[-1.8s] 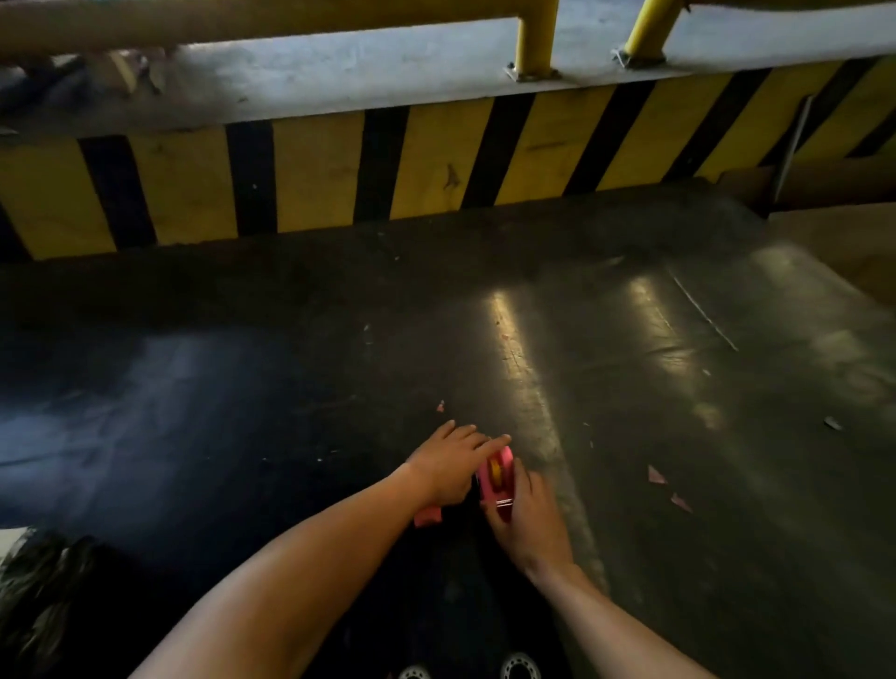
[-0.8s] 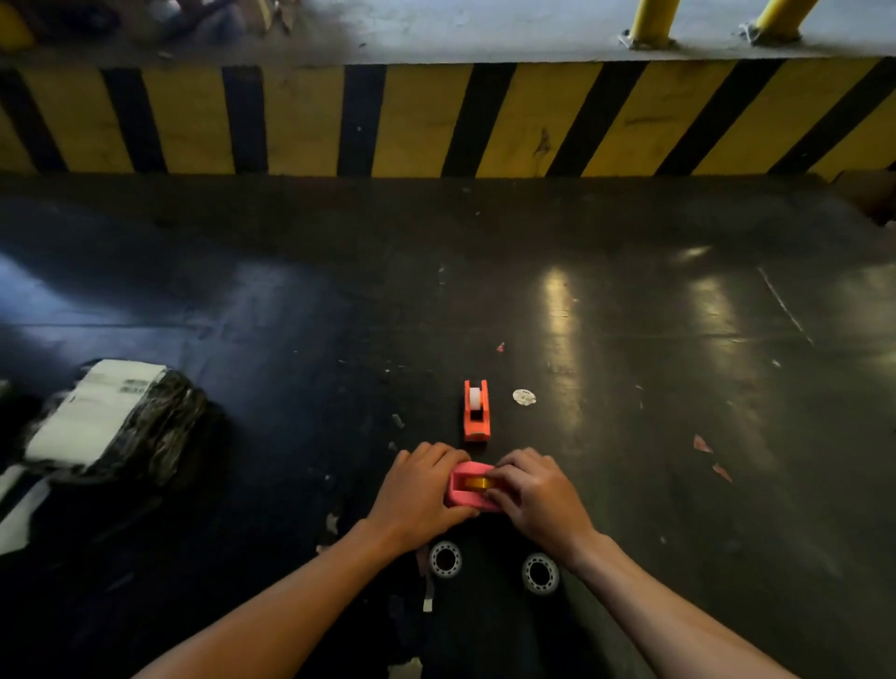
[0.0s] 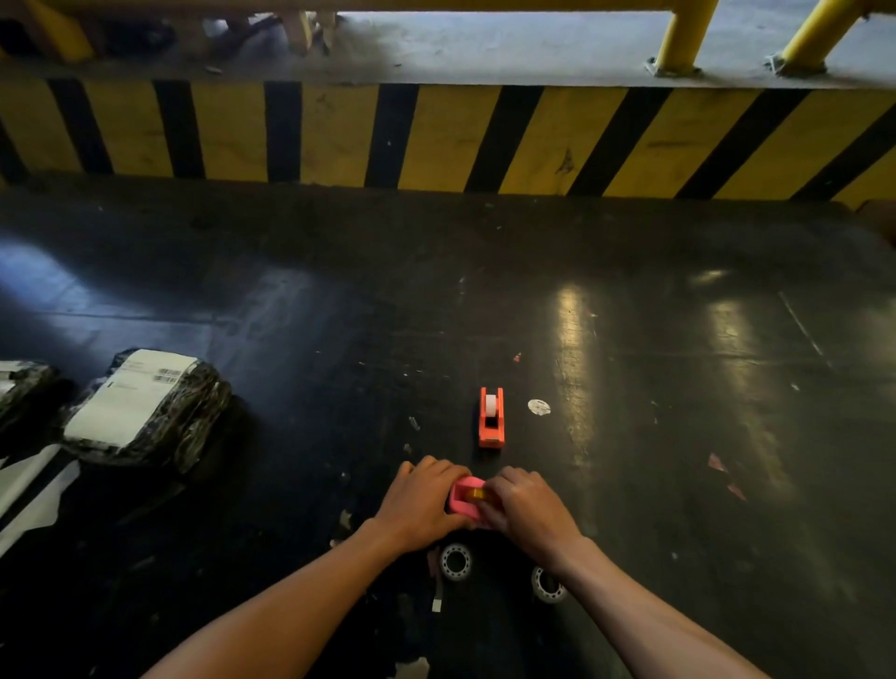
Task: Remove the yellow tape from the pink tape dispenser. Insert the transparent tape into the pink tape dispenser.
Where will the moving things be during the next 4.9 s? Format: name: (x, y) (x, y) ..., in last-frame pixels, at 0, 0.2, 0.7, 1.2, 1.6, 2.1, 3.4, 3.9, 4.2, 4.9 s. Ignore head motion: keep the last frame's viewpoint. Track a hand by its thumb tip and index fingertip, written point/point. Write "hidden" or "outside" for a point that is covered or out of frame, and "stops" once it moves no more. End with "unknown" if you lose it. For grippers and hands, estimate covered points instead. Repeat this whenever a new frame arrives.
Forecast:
pink tape dispenser: (468, 500) (466, 501) (469, 503) (485, 514) stops
yellow tape roll: (475, 493) (472, 496) (476, 486) (498, 476) (508, 476) (567, 523) hidden hidden hidden hidden
small clear plastic spool: hidden hidden hidden (496, 475) (498, 476) (476, 473) (483, 478) (486, 473) (491, 486) (482, 466)
transparent tape roll: (547, 585) (547, 585) (547, 585) (547, 585) (547, 585) (547, 585) (510, 478) (492, 473) (493, 484) (482, 466)
left hand: (479, 520)/(471, 471) (476, 521)/(469, 469) (474, 517)/(470, 463) (490, 490)/(495, 463) (500, 487)/(499, 465) (480, 481)/(480, 459) (487, 488)/(486, 468) (488, 485)/(482, 458) (486, 484)/(482, 461) (473, 469)/(472, 451)
right hand: (475, 498)/(479, 482) (473, 499)/(476, 483) (474, 493)/(478, 483) (506, 474)/(499, 479) (517, 474)/(509, 480) (557, 541)/(574, 527) (512, 484)/(505, 460) (499, 478)/(485, 458) (510, 482)/(488, 467) (484, 469)/(486, 450)

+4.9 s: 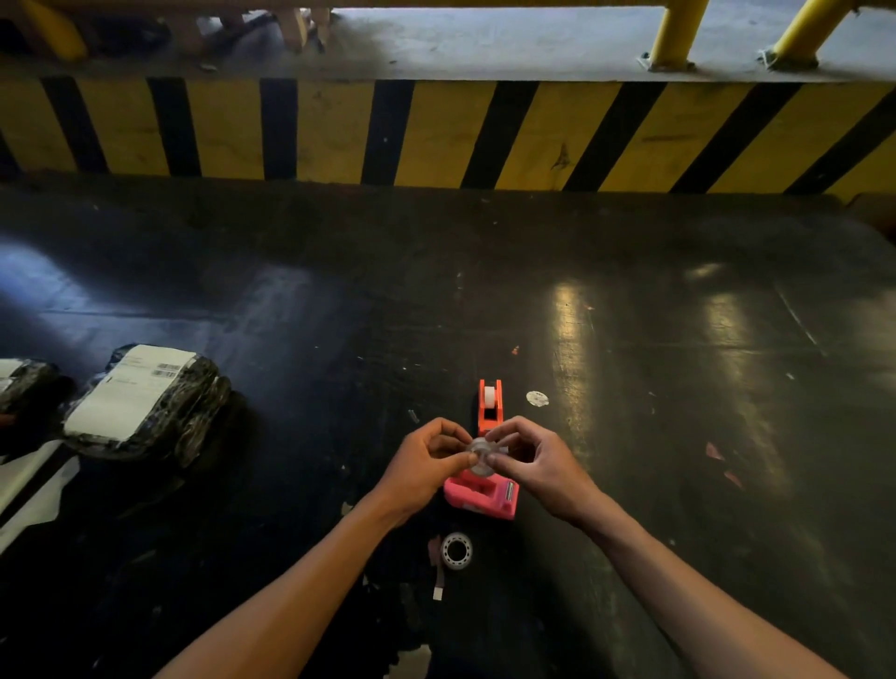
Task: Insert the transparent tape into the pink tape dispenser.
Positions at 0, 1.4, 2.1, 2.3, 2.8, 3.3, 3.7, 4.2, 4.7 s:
pink tape dispenser: (482, 494) (473, 492) (473, 496) (477, 497) (484, 494) (483, 491) (483, 491) (469, 487) (562, 416)
transparent tape roll: (482, 455) (469, 476) (469, 481) (472, 482) (477, 484) (478, 482) (476, 482) (473, 481) (567, 412)
left hand: (473, 457)/(471, 440) (467, 488)/(477, 459) (472, 484)/(478, 465) (472, 488)/(479, 468) (468, 486)/(475, 466) (467, 486)/(473, 465) (467, 486)/(474, 461) (413, 491)/(396, 448) (414, 486)/(396, 448)
right hand: (484, 458)/(485, 439) (470, 485)/(467, 479) (471, 474)/(474, 468) (472, 479)/(479, 475) (547, 502)/(538, 495) (521, 513)/(512, 499) (520, 544)/(529, 486) (472, 508)/(477, 461) (542, 427)/(582, 417)

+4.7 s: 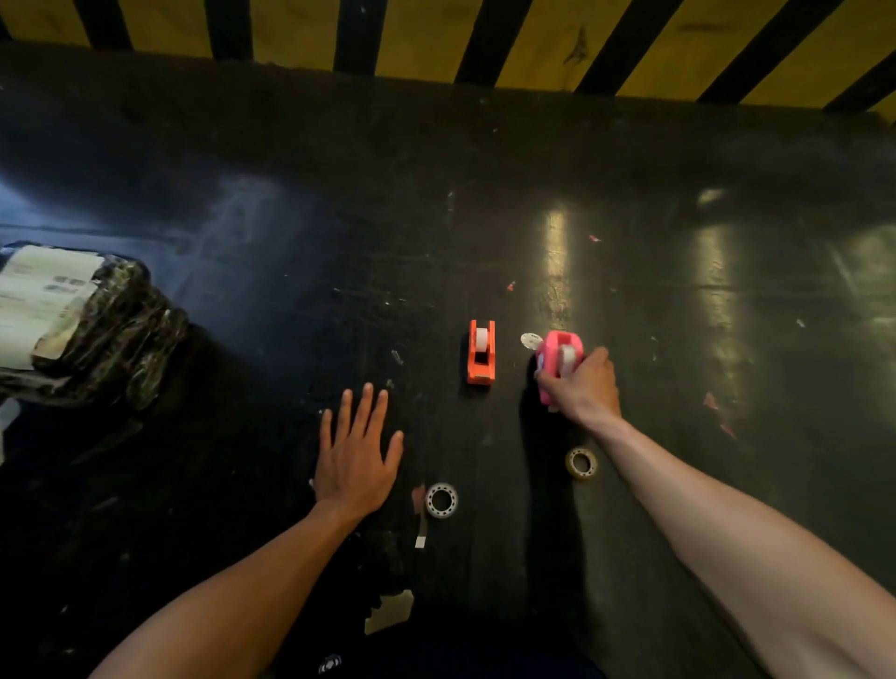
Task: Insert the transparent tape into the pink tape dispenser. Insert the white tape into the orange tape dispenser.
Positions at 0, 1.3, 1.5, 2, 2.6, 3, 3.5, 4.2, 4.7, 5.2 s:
clear tape roll with white tab: (441, 500) (441, 500) (441, 500) (441, 500) (441, 500) (441, 500) (445, 501) (433, 414) (446, 407) (440, 414)
white tape roll: (482, 339) (472, 376) (479, 376) (488, 382) (434, 406) (416, 450) (410, 457) stops
orange tape dispenser: (482, 356) (472, 396) (486, 397) (493, 402) (487, 411) (493, 418) (490, 419) (463, 423) stops
orange dispenser side cover: hidden (460, 390) (452, 394) (401, 401) (398, 412) (395, 421) stops
left hand: (397, 432)/(378, 391) (460, 383)/(457, 375) (455, 376)/(449, 380) (408, 408)/(396, 392) (441, 398)/(433, 383) (421, 445)/(429, 414) (442, 486)/(442, 468) (437, 401)/(440, 389) (438, 390)/(451, 376) (440, 387)/(449, 381)
right hand: (537, 374)/(581, 364) (479, 390)/(482, 376) (482, 387)/(485, 371) (493, 389)/(494, 373) (486, 405)/(487, 384) (492, 412)/(495, 390) (489, 412)/(493, 392) (465, 420)/(469, 390) (465, 417)/(473, 383) (462, 420)/(464, 382)

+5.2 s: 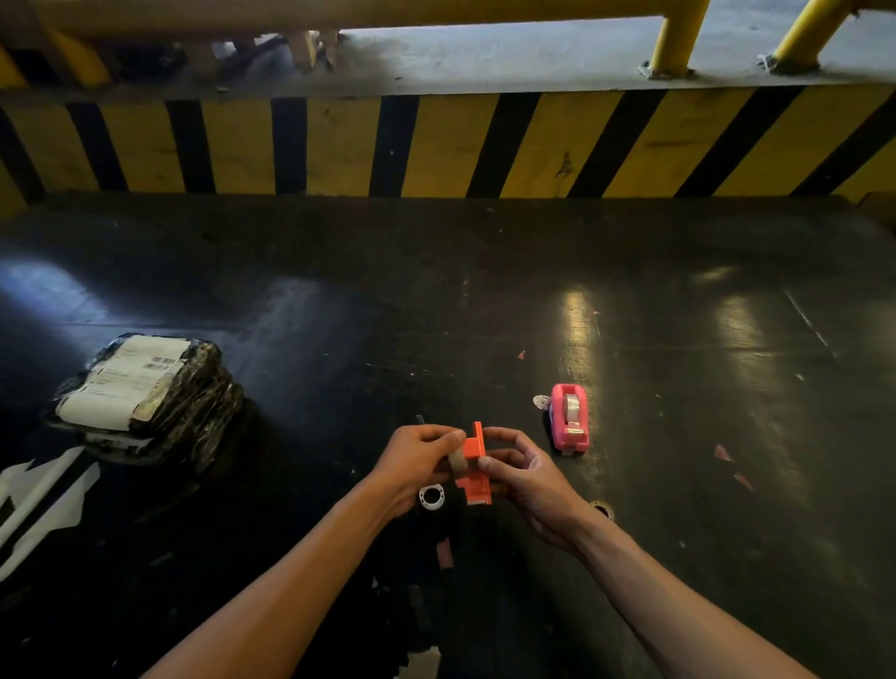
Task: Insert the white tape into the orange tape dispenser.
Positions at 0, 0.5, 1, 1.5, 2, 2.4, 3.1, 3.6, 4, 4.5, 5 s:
clear tape roll with white tab: (458, 459) (463, 458) (463, 456) (464, 464) (467, 459) (480, 461) (503, 451) (486, 461) (481, 462) (470, 468) (473, 527)
orange tape dispenser: (476, 466) (479, 464) (478, 463) (483, 473) (477, 476) (486, 481) (505, 471) (487, 482) (483, 484) (482, 480) (487, 529)
orange dispenser side cover: (418, 453) (418, 453) (418, 453) (418, 453) (418, 453) (437, 455) (467, 457) (463, 477) (466, 481) hidden hidden
left hand: (458, 436)/(466, 432) (460, 444)/(466, 436) (466, 449)/(469, 435) (466, 458)/(457, 445) (465, 450)/(459, 441) (440, 426)/(436, 429) (474, 444)/(469, 420) (470, 456)/(468, 440) (474, 460)/(470, 444) (466, 481)/(448, 469) (474, 543)/(473, 501)
right hand: (477, 461)/(479, 433) (480, 461)/(477, 432) (479, 457)/(476, 430) (481, 466)/(479, 436) (476, 471)/(470, 446) (489, 477)/(482, 453) (505, 467)/(506, 433) (489, 475)/(486, 443) (487, 478)/(482, 445) (487, 509)/(489, 467) (500, 546)/(493, 503)

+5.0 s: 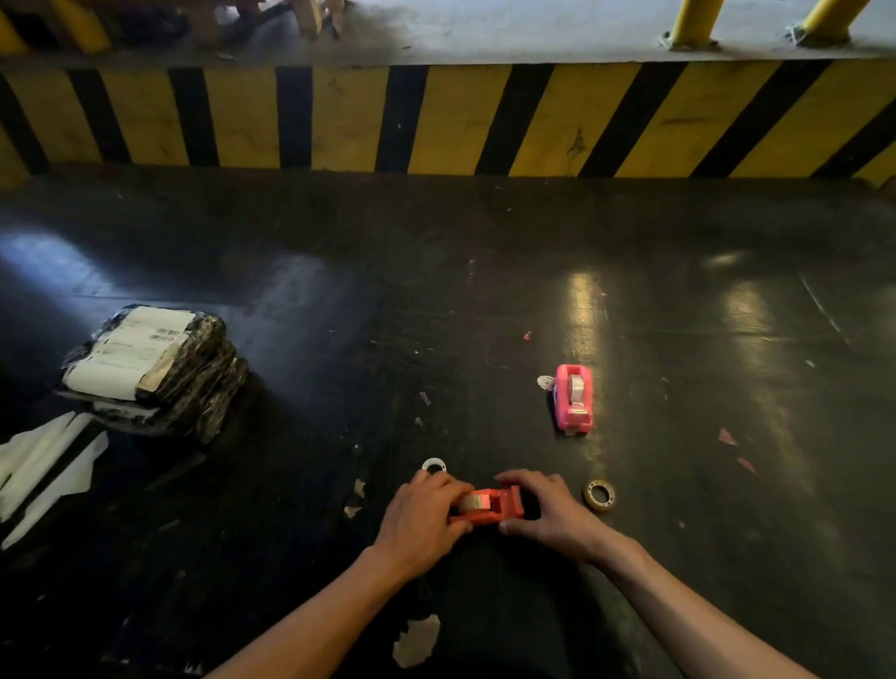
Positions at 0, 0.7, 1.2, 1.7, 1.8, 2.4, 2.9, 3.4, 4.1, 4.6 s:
yellow tape roll: (599, 494) (599, 494) (599, 494) (599, 494) (599, 494) (599, 494) (599, 494) (599, 494) (510, 429) (459, 392)
clear tape roll with white tab: (475, 503) (472, 501) (477, 504) (477, 504) (478, 504) (474, 506) hidden hidden (516, 385) (516, 385)
white tape roll: (434, 468) (434, 468) (434, 468) (434, 468) (434, 468) (434, 468) (434, 468) (434, 468) (422, 452) (410, 399)
orange tape dispenser: (489, 505) (483, 516) (494, 509) (493, 508) (493, 508) (474, 515) (509, 414) (509, 401) (516, 396) (516, 396)
left hand: (475, 518)/(475, 478) (478, 518)/(477, 480) (477, 520)/(476, 478) (476, 518)/(476, 479) (476, 519)/(477, 478) (401, 491)/(392, 447) (408, 488)/(385, 445) (411, 493)/(389, 445) (431, 466)/(439, 435) (414, 410)/(413, 380)
right hand: (501, 521)/(495, 481) (477, 490)/(488, 500) (543, 484)/(544, 494) (529, 504)/(528, 510) (529, 509)/(529, 512) (477, 537)/(461, 475) (490, 407)/(516, 375) (491, 379)/(525, 360) (523, 524)/(508, 501) (465, 403)/(456, 386)

